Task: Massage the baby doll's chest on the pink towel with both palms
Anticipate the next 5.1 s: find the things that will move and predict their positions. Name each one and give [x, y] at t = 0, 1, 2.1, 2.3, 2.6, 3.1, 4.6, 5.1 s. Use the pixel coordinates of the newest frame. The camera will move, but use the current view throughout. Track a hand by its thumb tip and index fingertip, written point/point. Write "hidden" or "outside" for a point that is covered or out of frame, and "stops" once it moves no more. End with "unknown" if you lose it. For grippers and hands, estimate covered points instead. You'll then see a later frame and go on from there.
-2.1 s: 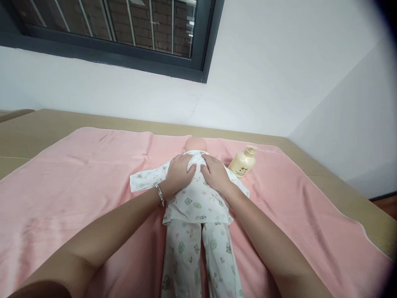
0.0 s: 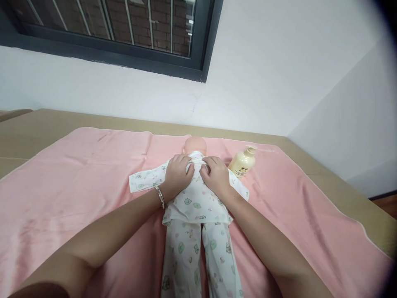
left hand: [192, 164]/[193, 161] [194, 163]/[195, 154] [192, 167]/[194, 163] [192, 165]/[192, 157] [189, 163]/[192, 156] [186, 162]/[190, 155] [225, 136]/[237, 140] [222, 140]/[236, 145]
right hand: [204, 165]/[201, 159] [201, 164]/[200, 154] [198, 170]/[200, 159] [199, 164]/[202, 154] [204, 161]/[205, 149] [196, 168]/[195, 155] [255, 150]/[247, 138] [255, 149]/[245, 140]

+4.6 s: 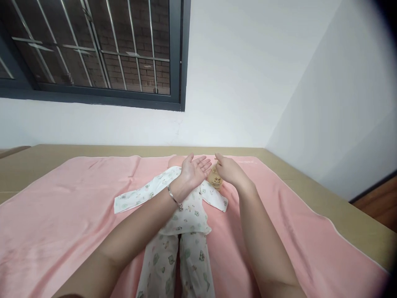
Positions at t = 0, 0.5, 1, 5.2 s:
left hand: [194, 154]/[207, 156] [193, 158]/[207, 161] [179, 167]/[193, 170] [172, 176]/[184, 180]
right hand: [219, 163]/[215, 154] [221, 162]/[215, 156] [217, 164]/[214, 158] [174, 187]/[168, 172]

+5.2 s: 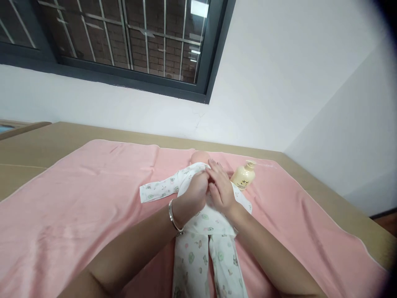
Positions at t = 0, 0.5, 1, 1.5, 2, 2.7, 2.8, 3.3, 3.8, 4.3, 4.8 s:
left hand: [206, 172]/[218, 177] [194, 166]/[198, 166] [194, 167]/[198, 169] [194, 167]/[199, 170] [196, 173]/[198, 169] [200, 178]/[204, 174] [200, 177]/[202, 174] [199, 176]/[201, 170] [201, 177]/[200, 167] [200, 178]/[199, 171] [203, 178]/[204, 172]
right hand: [211, 185]/[204, 168] [203, 177]/[200, 167] [202, 180]/[198, 170] [202, 181]/[197, 171] [204, 175]/[209, 174] [205, 178]/[203, 168] [206, 178]/[204, 171] [206, 177]/[203, 168] [207, 176]/[206, 166] [208, 177]/[208, 171] [207, 178]/[203, 169]

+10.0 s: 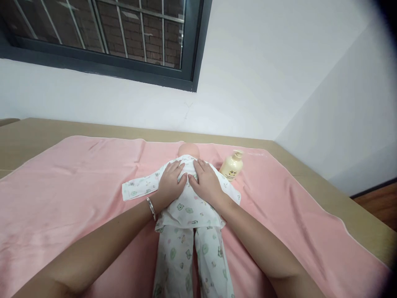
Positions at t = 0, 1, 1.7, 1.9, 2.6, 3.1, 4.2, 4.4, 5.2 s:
left hand: [185, 173]/[186, 164] [184, 172]/[183, 160] [182, 171]/[183, 160] [181, 171]/[184, 162] [182, 168]/[182, 161] [211, 147]/[219, 150] [187, 155]/[220, 162] [186, 163]/[221, 170] [203, 175]/[234, 170]
right hand: [191, 174]/[194, 160] [189, 174]/[189, 160] [185, 177]/[184, 165] [185, 176]/[185, 164] [199, 167]/[204, 156] [258, 141]/[256, 159] [173, 234]/[179, 181] [169, 258]/[176, 193] [189, 228]/[197, 178]

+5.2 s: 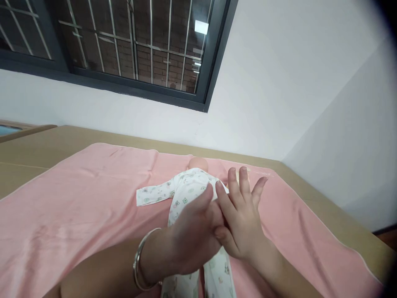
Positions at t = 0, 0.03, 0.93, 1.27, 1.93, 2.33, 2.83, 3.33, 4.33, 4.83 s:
right hand: [204, 230]/[215, 186] [202, 230]/[215, 186] [221, 250]/[224, 201] [205, 192]/[219, 171] [198, 190]/[196, 178] [201, 188]/[202, 177] [199, 188]/[203, 176] [201, 186]/[205, 174] stops

